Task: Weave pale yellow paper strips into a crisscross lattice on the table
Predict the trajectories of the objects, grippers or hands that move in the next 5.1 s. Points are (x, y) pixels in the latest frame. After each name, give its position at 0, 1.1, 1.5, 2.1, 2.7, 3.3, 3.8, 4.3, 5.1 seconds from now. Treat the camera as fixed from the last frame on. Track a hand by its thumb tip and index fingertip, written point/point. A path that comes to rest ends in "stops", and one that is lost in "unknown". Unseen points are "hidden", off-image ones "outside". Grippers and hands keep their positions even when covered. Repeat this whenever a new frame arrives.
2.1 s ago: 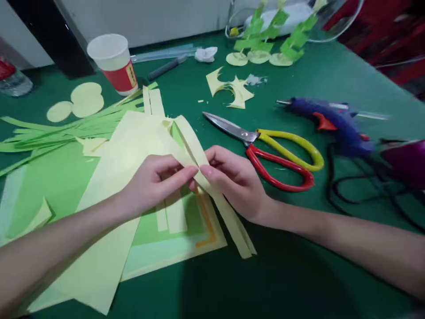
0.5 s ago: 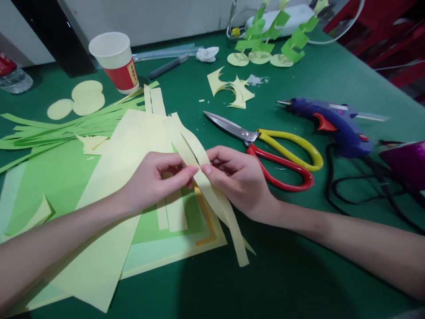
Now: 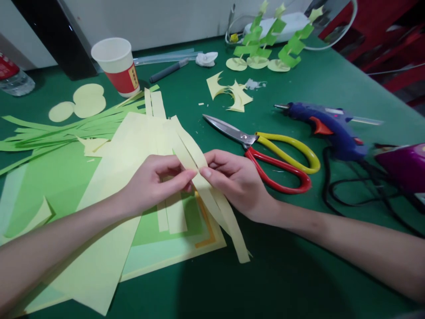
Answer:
narrow pale yellow paper strip: (201, 184) (191, 186) (191, 189) (193, 189) (193, 189) (199, 188) (185, 172) (199, 189) (203, 188)
narrow pale yellow paper strip: (214, 186) (209, 205) stops
left hand: (197, 175)/(197, 187) (203, 180)/(183, 198) (205, 185)/(184, 200) (198, 183)/(183, 199) (196, 180)/(177, 197) (202, 184)/(196, 195) (195, 180)/(194, 193) (200, 184)/(182, 209) (214, 246)/(219, 237)
right hand: (197, 170)/(203, 179) (198, 183)/(197, 190) (198, 187)/(199, 192) (200, 184)/(199, 190) (199, 181)/(200, 186) (202, 177)/(206, 185) (235, 115)/(232, 125) (231, 93)/(219, 91) (180, 143)/(181, 138)

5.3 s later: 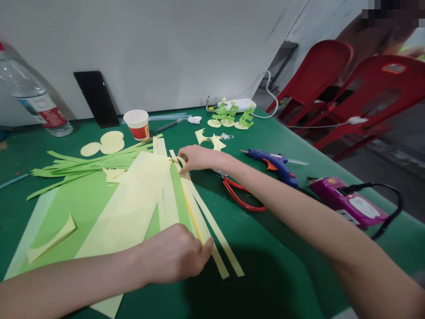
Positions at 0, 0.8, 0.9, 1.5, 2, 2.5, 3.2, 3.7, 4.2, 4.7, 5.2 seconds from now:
narrow pale yellow paper strip: (195, 208) (194, 204) (193, 202) (193, 202) (193, 202) (205, 200) (199, 207) (198, 208) (199, 201) (205, 201) (164, 188)
narrow pale yellow paper strip: (206, 213) (206, 213) (206, 213) (206, 213) (206, 213) (206, 213) (206, 213) (206, 213) (197, 210) (202, 224) (168, 200)
left hand: (211, 248)/(192, 256) (208, 257)/(220, 254) (209, 260)/(208, 260) (201, 261)/(196, 266) (200, 254)/(201, 260) (208, 277)/(211, 279) (214, 278)/(227, 271) (213, 278)/(226, 270) (211, 252)/(221, 249) (196, 191)/(199, 176) (164, 153)/(179, 143)
right hand: (179, 175)/(181, 166) (170, 161)/(182, 158) (171, 154)/(180, 155) (179, 147)/(178, 146) (178, 152)/(179, 153) (182, 156)/(182, 156) (184, 162)/(185, 159) (184, 163)/(182, 158) (185, 162)/(180, 157) (190, 165)/(191, 163) (217, 118)/(216, 121)

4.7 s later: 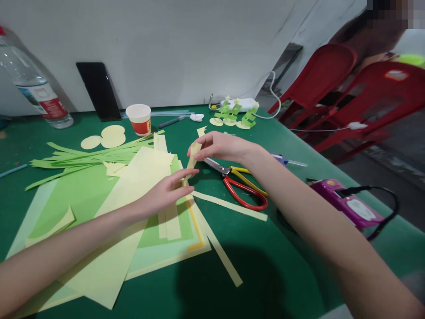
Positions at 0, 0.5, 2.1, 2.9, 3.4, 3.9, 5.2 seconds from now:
narrow pale yellow paper strip: (206, 197) (165, 182) (138, 164) (144, 185) (144, 189) (145, 188) (161, 169)
narrow pale yellow paper strip: (202, 219) (171, 192) (145, 167) (152, 190) (151, 194) (151, 192) (168, 172)
wide pale yellow paper strip: (167, 174) (167, 174) (167, 174) (167, 174) (165, 180) (206, 186) (189, 232)
left hand: (197, 187)/(200, 172) (167, 146)/(182, 137) (151, 136)/(158, 126) (143, 176)/(153, 181) (139, 194)/(154, 182) (135, 166)/(143, 170) unknown
right hand: (192, 160)/(192, 159) (220, 115)/(219, 118) (213, 129)/(215, 126) (166, 145)/(167, 142) (164, 148)/(166, 148) (195, 164)/(208, 165) (219, 163)/(220, 161)

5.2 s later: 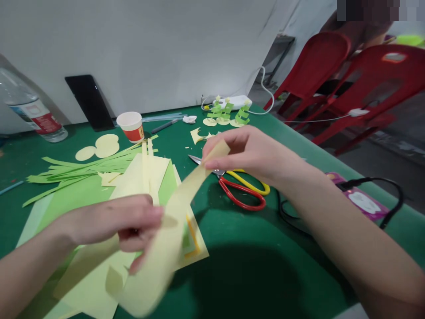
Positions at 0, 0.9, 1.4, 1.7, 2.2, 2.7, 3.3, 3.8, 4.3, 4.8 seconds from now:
wide pale yellow paper strip: (163, 253) (142, 254) (151, 251) (156, 246) (155, 277) (157, 280) (137, 306) (117, 286) (137, 254) (149, 264)
right hand: (203, 171)/(204, 169) (187, 196)/(192, 194) (188, 195)/(194, 203) (186, 199)/(196, 209) (186, 200)/(195, 209) (187, 194)/(199, 201) (183, 194)/(196, 207) (194, 184)/(216, 199) (232, 148)/(239, 163) (197, 213)/(196, 222)

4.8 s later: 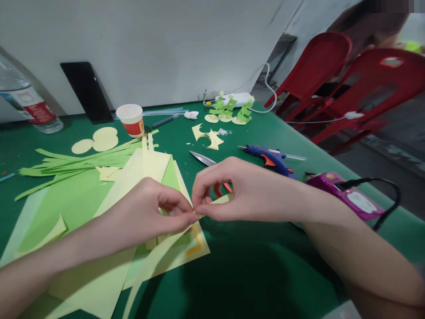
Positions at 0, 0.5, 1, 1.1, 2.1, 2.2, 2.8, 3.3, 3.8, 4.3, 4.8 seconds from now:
wide pale yellow paper strip: (151, 261) (140, 249) (144, 246) (146, 242) (176, 218) (181, 218) (190, 223) (200, 207) (205, 196) (213, 194) (223, 193)
left hand: (197, 217)/(193, 235) (196, 216)/(193, 239) (195, 218)/(194, 232) (194, 212)/(198, 219) (200, 210)/(200, 226) (199, 209)/(200, 227) (200, 221)/(199, 236) (199, 215)/(195, 225) (194, 208)/(191, 213) (190, 205)/(187, 210) (189, 194)/(186, 200)
right hand: (202, 209)/(201, 218) (223, 204)/(231, 210) (221, 192)/(217, 198) (212, 204)/(225, 223) (244, 183)/(265, 196) (252, 180)/(273, 193) (203, 219)/(215, 235) (225, 202)/(233, 222) (226, 199)/(232, 210) (223, 199)/(234, 221) (229, 196)/(240, 217)

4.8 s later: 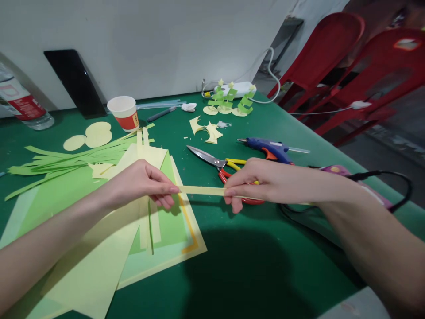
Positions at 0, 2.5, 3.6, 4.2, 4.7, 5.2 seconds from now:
wide pale yellow paper strip: (219, 191) (243, 210) (264, 187) (242, 200) (223, 187) (217, 179)
left hand: (183, 193)/(180, 200) (201, 213)/(204, 206) (160, 149)/(160, 155) (193, 204)/(188, 215) (177, 191)/(170, 204) (128, 171)/(130, 168)
right hand: (225, 195)/(238, 216) (215, 204)/(217, 217) (226, 180)/(221, 187) (204, 196)/(198, 202) (215, 188)/(214, 194) (220, 180)/(222, 185)

